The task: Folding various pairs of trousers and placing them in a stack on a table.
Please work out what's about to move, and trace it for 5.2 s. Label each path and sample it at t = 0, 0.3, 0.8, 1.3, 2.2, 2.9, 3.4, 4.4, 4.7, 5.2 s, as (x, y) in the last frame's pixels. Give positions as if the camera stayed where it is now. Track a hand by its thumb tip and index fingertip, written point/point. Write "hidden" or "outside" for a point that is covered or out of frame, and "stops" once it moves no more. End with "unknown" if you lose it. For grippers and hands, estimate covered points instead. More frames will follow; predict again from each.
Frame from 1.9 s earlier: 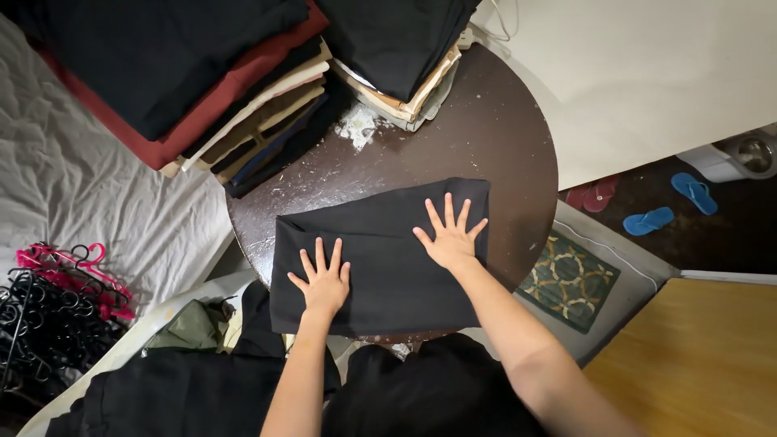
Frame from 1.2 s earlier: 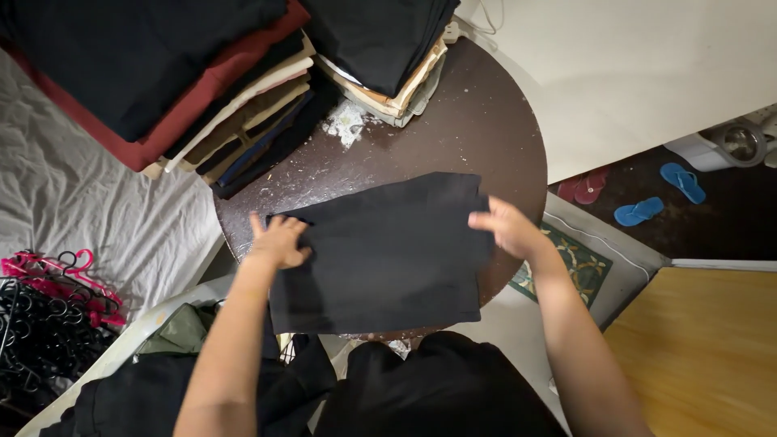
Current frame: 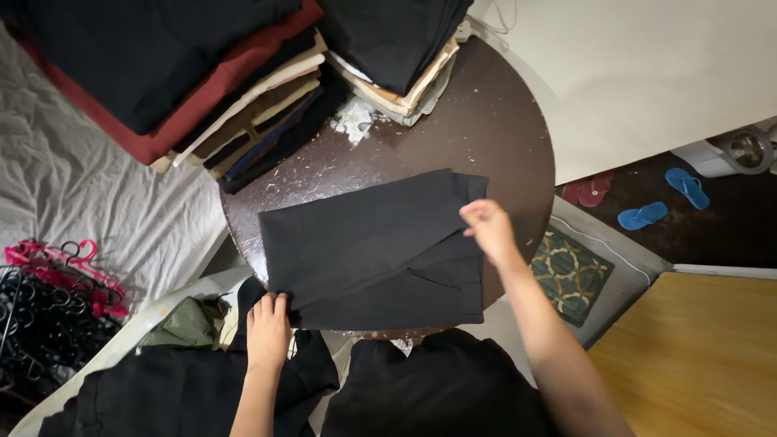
black trousers: (374, 252) (379, 255) (388, 253) (409, 253) (426, 238) (428, 234) (460, 244) (406, 265) (378, 242) (119, 36)
left hand: (287, 315)/(285, 290) (284, 325)/(290, 299) (293, 264)/(268, 260) (339, 283)/(331, 233) (474, 274)/(459, 224) (451, 267)/(452, 240) (446, 318)/(462, 271) (347, 254)/(336, 264) (288, 236)/(329, 229) outside/(22, 43)
right hand: (464, 210)/(466, 209) (474, 239)/(479, 236) (442, 244)/(445, 216) (348, 212)/(356, 200) (437, 294)/(413, 300) (460, 248)/(476, 244) (479, 251)/(499, 233) (440, 246)/(453, 240) (435, 212)/(420, 214) outside

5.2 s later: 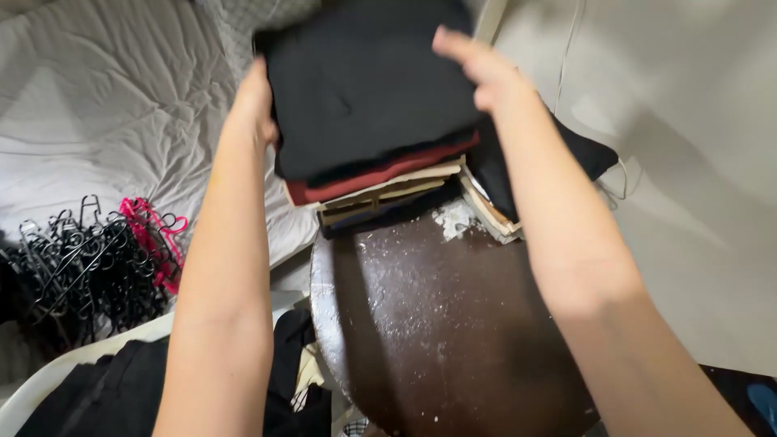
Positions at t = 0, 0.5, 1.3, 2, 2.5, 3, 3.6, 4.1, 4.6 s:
black trousers: (370, 85) (378, 85) (387, 115) stops
black trousers: (115, 395) (115, 395) (115, 395) outside outside outside outside outside outside
left hand: (262, 48)/(306, 64) (242, 57)/(259, 63) (333, 374)/(343, 364) outside outside outside outside outside outside
right hand: (437, 33)/(423, 44) (477, 27)/(453, 47) (371, 353)/(360, 351) outside outside outside outside outside outside

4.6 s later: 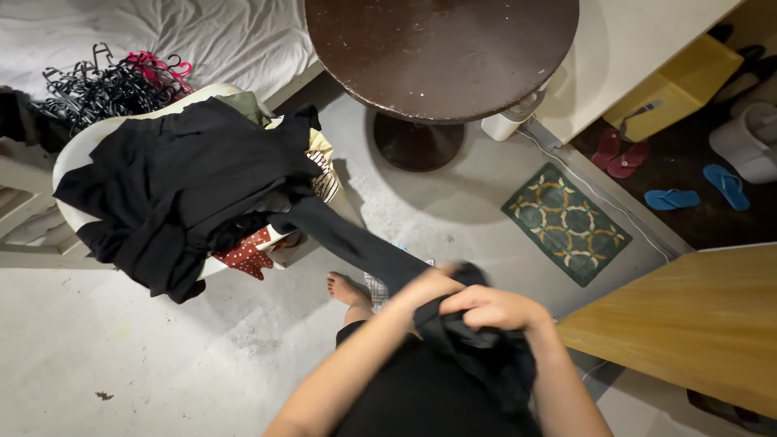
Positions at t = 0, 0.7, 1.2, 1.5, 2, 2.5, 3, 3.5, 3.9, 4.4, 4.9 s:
black trousers: (461, 328) (455, 274) (439, 292) (437, 293) (422, 299) (452, 255) (465, 153) (518, 96) (491, 13) (408, 68) (395, 55)
left hand: (464, 290)/(459, 264) (417, 222)/(435, 225) (401, 244)/(392, 224) (400, 236)/(398, 228) (421, 249)/(433, 233) (444, 251)/(437, 238) (395, 131)/(380, 128) (477, 69)/(475, 11) outside (279, 106)/(282, 109) (251, 47)/(254, 45)
right hand: (474, 328)/(449, 328) (506, 237)/(508, 221) (462, 257)/(448, 252) (460, 259)/(461, 245) (441, 252)/(453, 242) (458, 196)/(466, 188) (606, 106)/(615, 92) (665, 63)/(681, 55) outside (327, 44)/(318, 25) (495, 101)/(497, 110)

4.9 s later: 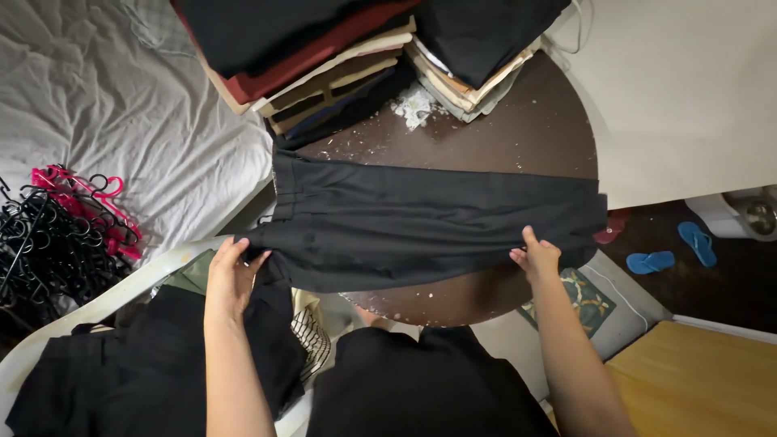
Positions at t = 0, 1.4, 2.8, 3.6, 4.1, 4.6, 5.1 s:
black trousers: (425, 225) (468, 180) (455, 222) (440, 241) (453, 243) (480, 235) (474, 237)
left hand: (244, 241)/(247, 236) (236, 202)/(244, 192) (524, 201)/(529, 178) (419, 236)/(393, 228) (416, 252)/(410, 219) (435, 213)/(429, 190) (393, 221)/(402, 208)
right hand: (529, 229)/(531, 238) (745, 101)/(741, 100) (671, 215)/(656, 188) (520, 245)/(510, 227) (560, 212)/(548, 191) (583, 180)/(568, 166) (555, 187)/(543, 169)

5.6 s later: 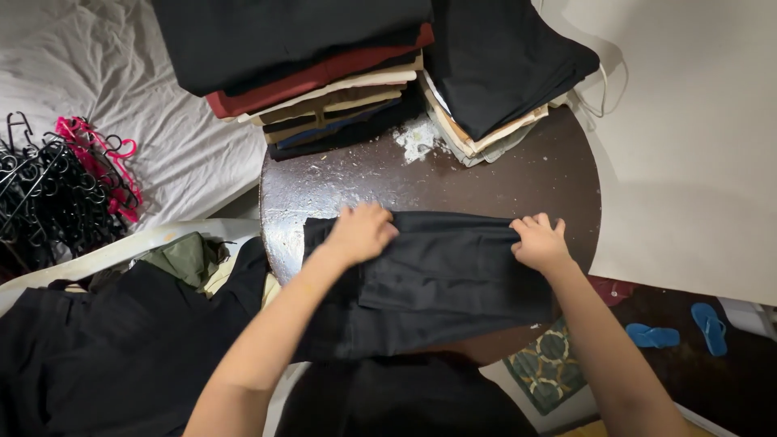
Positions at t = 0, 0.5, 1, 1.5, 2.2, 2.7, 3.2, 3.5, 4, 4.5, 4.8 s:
black trousers: (425, 282) (418, 281) (402, 278) (396, 274) (400, 267) (400, 261) (398, 266) (396, 266) (401, 263) (405, 266) (405, 270)
left hand: (388, 236)/(384, 217) (368, 253)/(364, 239) (307, 242)/(306, 227) (356, 234)/(359, 207) (288, 364)/(291, 324) (299, 304)/(292, 284) (269, 304)/(330, 276) (250, 305)/(305, 301) (300, 311)/(313, 289) (372, 302)/(377, 274) (388, 295)/(386, 267)
right hand: (521, 247)/(514, 228) (542, 223)/(528, 216) (509, 222)/(501, 210) (458, 233)/(457, 220) (374, 346)/(362, 311) (349, 309)/(348, 287) (355, 349)/(337, 334) (377, 355)/(345, 335) (387, 355)/(342, 350) (501, 262)/(532, 247) (507, 278)/(506, 253)

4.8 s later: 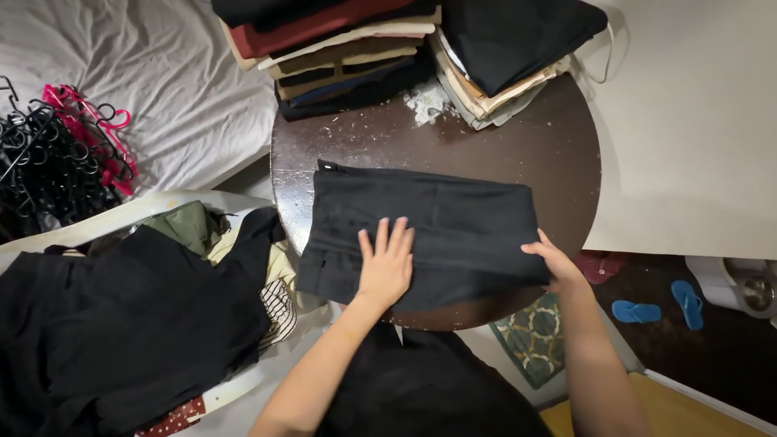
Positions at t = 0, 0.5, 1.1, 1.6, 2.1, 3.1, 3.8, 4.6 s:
black trousers: (425, 237) (380, 239) (364, 251) (382, 246) (411, 226) (387, 244) (381, 245) (383, 236)
left hand: (409, 259)/(408, 231) (422, 301)/(425, 276) (388, 348)/(389, 319) (370, 317)/(347, 294) (342, 253)/(342, 242) (335, 228)/(303, 208) (315, 205)/(305, 202) (390, 231)/(390, 203)
right hand: (526, 248)/(523, 227) (372, 261)/(393, 200) (396, 207)/(401, 177) (479, 202)/(493, 193) (449, 214)/(438, 204) (444, 214)/(466, 182) (417, 171)/(423, 180) (455, 290)/(459, 283)

